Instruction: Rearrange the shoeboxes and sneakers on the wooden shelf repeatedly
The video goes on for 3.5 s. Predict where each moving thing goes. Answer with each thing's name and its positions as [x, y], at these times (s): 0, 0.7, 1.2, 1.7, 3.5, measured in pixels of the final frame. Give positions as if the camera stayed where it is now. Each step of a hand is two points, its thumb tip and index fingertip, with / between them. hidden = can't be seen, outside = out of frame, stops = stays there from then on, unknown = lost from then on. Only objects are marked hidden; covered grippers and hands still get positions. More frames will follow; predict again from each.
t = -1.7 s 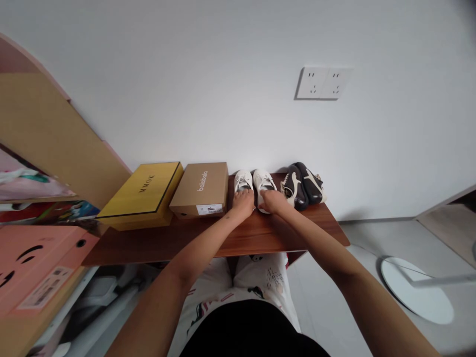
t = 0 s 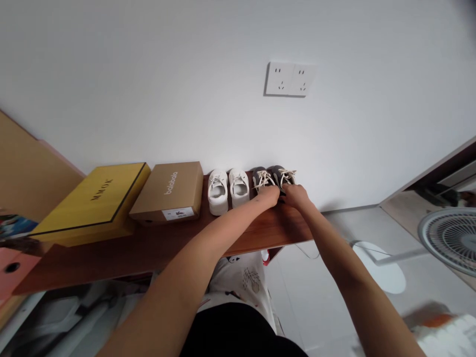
yellow shoebox: [94, 203] [94, 203] [95, 204] [55, 196] [103, 203]
left hand: [275, 205]/[275, 196] [242, 221]/[246, 214] [71, 230]/[73, 237] [73, 227]/[55, 231] [229, 216]/[221, 200]
right hand: [282, 199]/[285, 193] [259, 199]/[260, 193] [177, 205]/[176, 212] [165, 202]/[196, 194] [272, 208]/[277, 205]

